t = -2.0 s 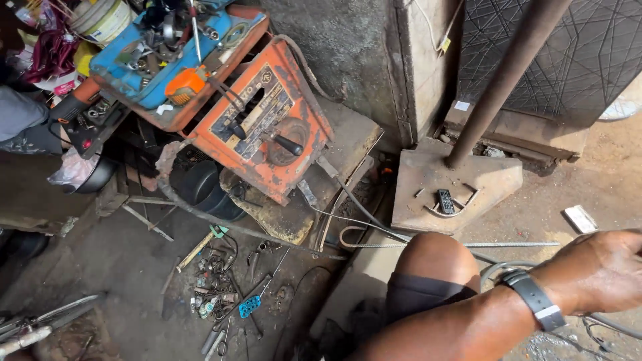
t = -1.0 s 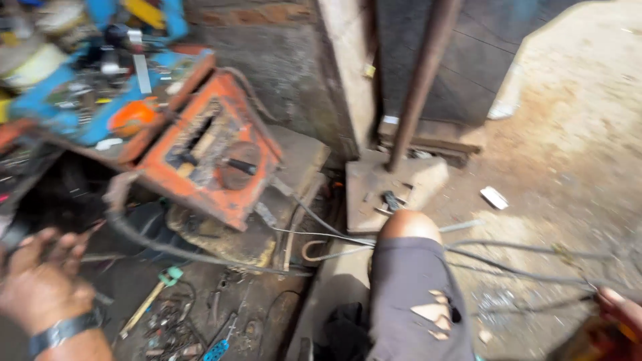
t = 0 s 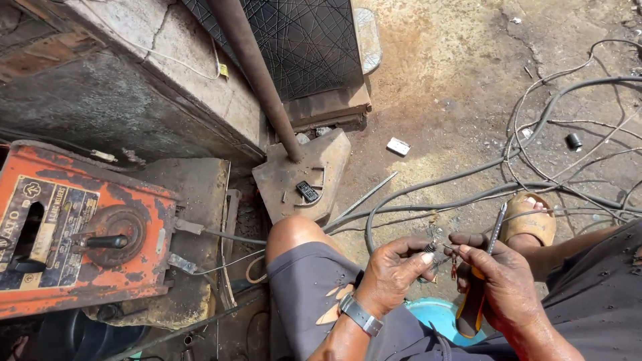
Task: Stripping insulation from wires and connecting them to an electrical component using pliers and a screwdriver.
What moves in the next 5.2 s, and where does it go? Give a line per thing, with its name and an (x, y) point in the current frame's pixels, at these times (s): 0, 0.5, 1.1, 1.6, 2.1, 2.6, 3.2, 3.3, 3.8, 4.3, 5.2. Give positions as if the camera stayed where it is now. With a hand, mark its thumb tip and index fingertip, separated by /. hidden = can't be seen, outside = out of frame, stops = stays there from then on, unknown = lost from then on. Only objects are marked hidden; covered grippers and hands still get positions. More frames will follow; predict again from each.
yellow and black screwdriver: (480, 271) (492, 255) (438, 215) (422, 189) stops
black power cord with ribbed sleeve and terminals: (430, 249) (388, 226) (381, 220) (390, 221) (398, 213) (419, 177) (412, 167) (411, 165) (417, 167) (423, 171) (419, 174)
left hand: (426, 262)/(430, 246) (389, 233)/(390, 227) (380, 228)/(383, 232) (384, 231)/(391, 229) (396, 229)/(398, 220) (407, 184)/(422, 175) (408, 168)/(410, 163) (406, 167)/(409, 162) (412, 167)/(413, 163) (417, 169)/(420, 165) (408, 175)/(424, 156)
right hand: (470, 249)/(457, 240) (487, 228)/(482, 220) (427, 222)/(439, 211) (431, 178)/(432, 170) (426, 207)/(413, 205) (443, 188)/(441, 180) (449, 184)/(446, 170) (449, 182)/(446, 168) (436, 186)/(429, 175) (436, 176)/(434, 179) (434, 184)/(436, 178)

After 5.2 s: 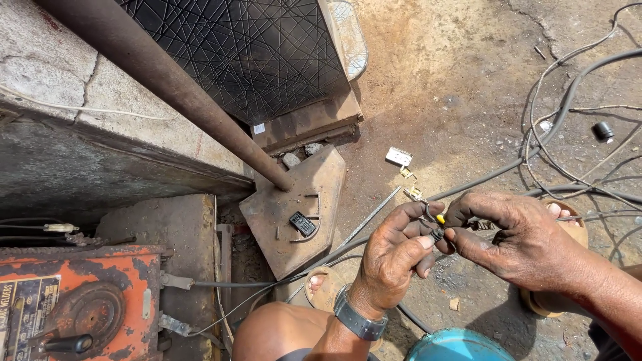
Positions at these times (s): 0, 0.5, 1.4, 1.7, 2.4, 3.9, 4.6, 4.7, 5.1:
black power cord with ribbed sleeve and terminals: (435, 233) (436, 231) (430, 232) (434, 236) (433, 229) (426, 215) (420, 221) (417, 225) (408, 226)
left hand: (422, 242)/(439, 208) (425, 241)/(435, 200) (421, 241)/(431, 197) (424, 248)/(435, 200) (424, 241)/(432, 197) (419, 220)/(422, 200) (415, 213)/(420, 206) (409, 210)/(417, 202) (396, 202)/(409, 193)
right hand: (456, 242)/(458, 233) (452, 239)/(447, 237) (458, 247)/(452, 240) (465, 255)/(457, 247) (460, 244)/(456, 230) (440, 230)/(438, 229) (429, 239)/(431, 235) (427, 239)/(425, 231) (423, 247)/(420, 238)

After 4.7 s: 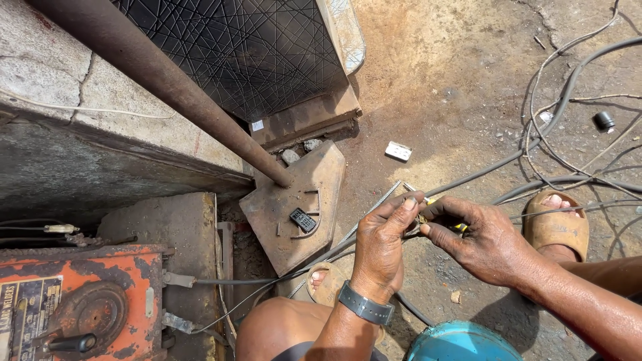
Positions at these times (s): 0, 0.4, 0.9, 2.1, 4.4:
black power cord with ribbed sleeve and terminals: (418, 220) (409, 221) (412, 220) (431, 214) (497, 205)
left hand: (410, 205)/(418, 196) (397, 198)/(410, 188) (398, 200)/(399, 180) (420, 224)/(415, 197) outside
right hand: (429, 234)/(427, 226) (425, 243)/(422, 233) (426, 242)/(432, 242) (452, 224)/(434, 201) (515, 211)/(510, 199)

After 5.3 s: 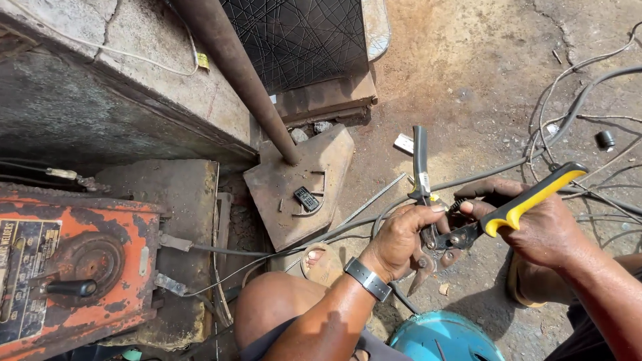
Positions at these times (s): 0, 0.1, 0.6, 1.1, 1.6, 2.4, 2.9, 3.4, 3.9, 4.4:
black power cord with ribbed sleeve and terminals: (455, 207) (451, 200) (399, 202) (433, 186) (430, 171) (391, 151) (416, 159) (425, 165) (428, 192) (435, 187)
yellow-handled tin snips: (451, 236) (446, 226) (446, 190) (427, 199) (442, 213) (569, 189) (457, 242) (461, 241) (465, 265) (460, 259)
left hand: (430, 207)/(437, 227) (428, 203)/(432, 220) (390, 184)/(407, 187) (421, 189)/(430, 193) (421, 203)/(434, 179) (389, 175)/(378, 147) (408, 179)/(385, 138) (416, 190)/(402, 145) (432, 208)/(438, 183) (435, 199)/(436, 180)
right hand: (468, 210)/(466, 198) (488, 201)/(495, 181) (476, 195)/(484, 177) (455, 214)/(471, 205) (430, 253)/(425, 207) (553, 240)/(543, 162) (467, 278)/(445, 236) (471, 279)/(446, 238) (465, 305)/(445, 254) (481, 312)/(438, 269)

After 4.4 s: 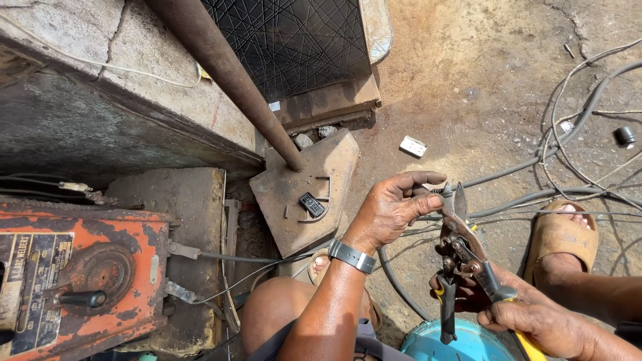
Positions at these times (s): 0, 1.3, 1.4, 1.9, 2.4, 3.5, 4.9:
black power cord with ribbed sleeve and terminals: (437, 192) (442, 203) (440, 205) (449, 209) (442, 209) (448, 207) (439, 191)
yellow-handled tin snips: (467, 265) (464, 275) (463, 275) (467, 285) (472, 280) (467, 279) (517, 235)
left hand: (437, 204)/(439, 185) (433, 214)/(438, 201) (432, 216)/(437, 202) (439, 226)/(444, 205) (433, 220)/(438, 203) (434, 220)/(442, 204) (428, 200)/(431, 183)
right hand: (491, 320)/(446, 275) (484, 328)/(456, 264) (482, 327)/(466, 266) (482, 343)/(449, 274) (471, 330)/(451, 284) (475, 335)/(451, 275) (515, 290)/(479, 224)

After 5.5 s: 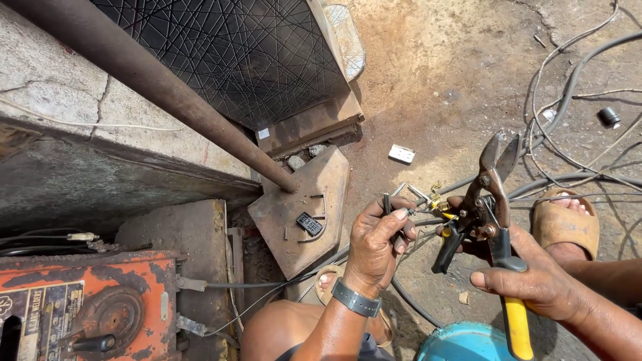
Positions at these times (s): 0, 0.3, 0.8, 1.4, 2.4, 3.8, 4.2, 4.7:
black power cord with ribbed sleeve and terminals: (403, 211) (407, 212) (381, 201) (407, 210) (418, 204) (423, 230) (422, 224) (406, 195)
yellow-handled tin snips: (488, 221) (491, 219) (454, 248) (477, 227) (462, 241) (468, 224) (467, 222) (467, 253)
left hand: (402, 215)/(405, 205) (406, 218)/(408, 203) (370, 201)/(368, 187) (396, 219)/(394, 182) (410, 219)/(413, 219) (413, 245)/(415, 236) (415, 235)/(417, 235) (389, 214)/(395, 205)
right hand: (481, 283)/(454, 206) (479, 281)/(464, 211) (457, 313)/(431, 233) (486, 296)/(443, 218) (475, 305)/(447, 234) (490, 290)/(460, 220) (484, 289)/(456, 212) (482, 309)/(462, 236)

